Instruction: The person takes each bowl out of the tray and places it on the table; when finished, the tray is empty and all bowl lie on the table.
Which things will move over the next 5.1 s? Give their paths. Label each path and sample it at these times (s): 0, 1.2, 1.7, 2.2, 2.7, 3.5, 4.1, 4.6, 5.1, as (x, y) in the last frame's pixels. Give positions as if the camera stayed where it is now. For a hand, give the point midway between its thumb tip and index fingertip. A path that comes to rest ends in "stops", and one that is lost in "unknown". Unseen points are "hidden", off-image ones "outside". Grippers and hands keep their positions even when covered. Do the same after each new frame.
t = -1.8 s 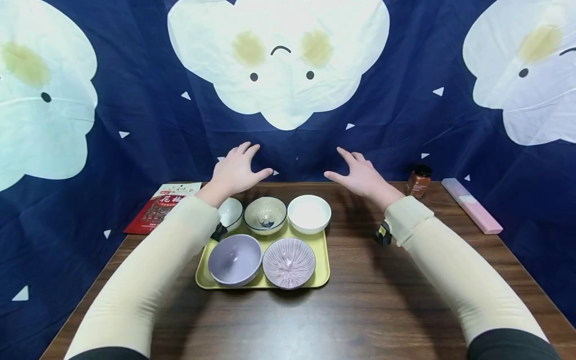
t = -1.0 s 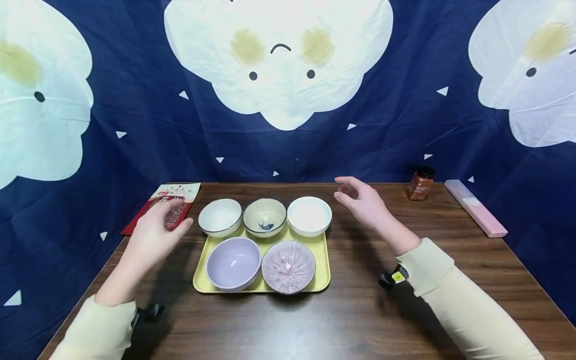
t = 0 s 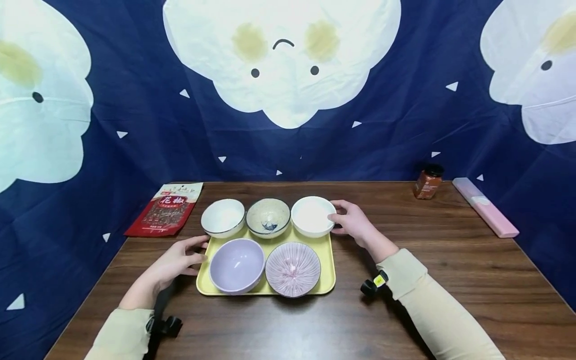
plain white bowl: (313, 216) (333, 208) (359, 214) stops
beige bowl with blue flower pattern: (268, 218) (268, 218) (268, 218) (268, 218) (268, 218) (268, 218) (268, 218) (271, 217) (279, 204)
right hand: (321, 210) (346, 206) (372, 212) (377, 215) (380, 201) (295, 202) (276, 211) (280, 212) (290, 199)

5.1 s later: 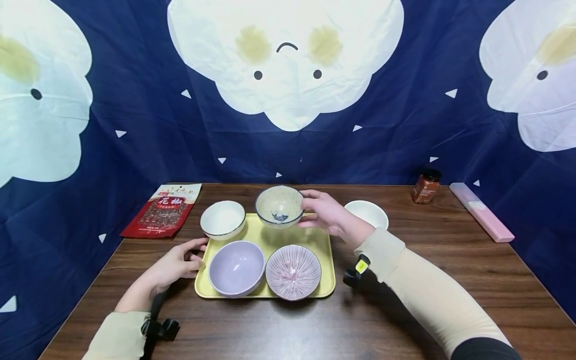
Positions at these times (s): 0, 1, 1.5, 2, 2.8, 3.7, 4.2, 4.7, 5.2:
beige bowl with blue flower pattern: (280, 206) (360, 193) (394, 198) (403, 207) (415, 220) stops
right hand: (291, 201) (372, 190) (408, 200) unknown

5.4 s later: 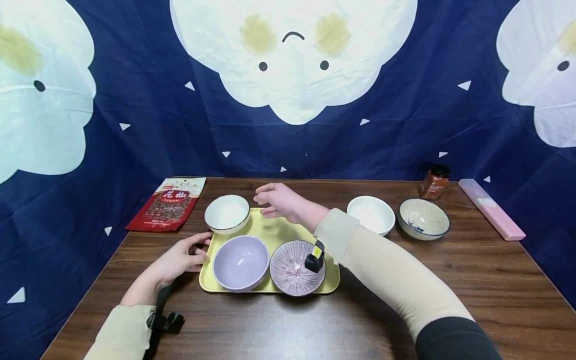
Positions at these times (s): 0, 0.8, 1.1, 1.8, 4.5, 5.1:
white bowl with dark rim: (227, 214) (227, 214) (229, 214) (248, 202) (478, 212) (478, 215)
right hand: (247, 196) (234, 207) (238, 209) (257, 195) (486, 217) (485, 213)

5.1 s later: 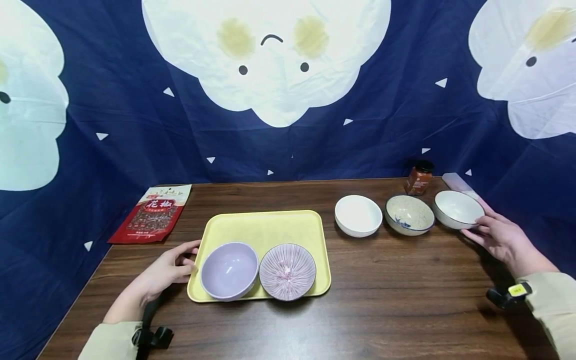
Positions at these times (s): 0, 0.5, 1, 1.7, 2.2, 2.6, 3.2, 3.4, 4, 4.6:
pink striped bowl: (287, 271) (287, 271) (287, 271) (287, 271) (288, 271) (290, 272) (322, 263) (341, 263) (378, 273) (377, 276)
right hand: (468, 207) (482, 218) (440, 219) (322, 246) (296, 260) (298, 261) (333, 252) (350, 253) (387, 263) (386, 267)

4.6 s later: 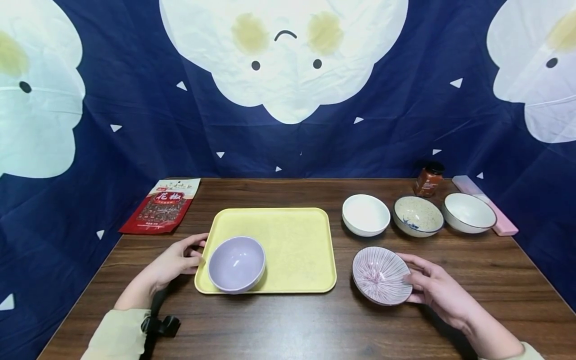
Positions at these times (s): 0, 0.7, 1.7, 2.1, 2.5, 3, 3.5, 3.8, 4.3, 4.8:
pink striped bowl: (383, 276) (384, 258) stops
lavender bowl: (237, 264) (237, 264) (237, 264) (237, 264) (237, 265) (238, 264) (240, 263) (250, 254) (299, 239) (365, 235)
right hand: (392, 267) (400, 242) (295, 224) (264, 236) (249, 248) (248, 251) (252, 250) (262, 241) (312, 226) (376, 223)

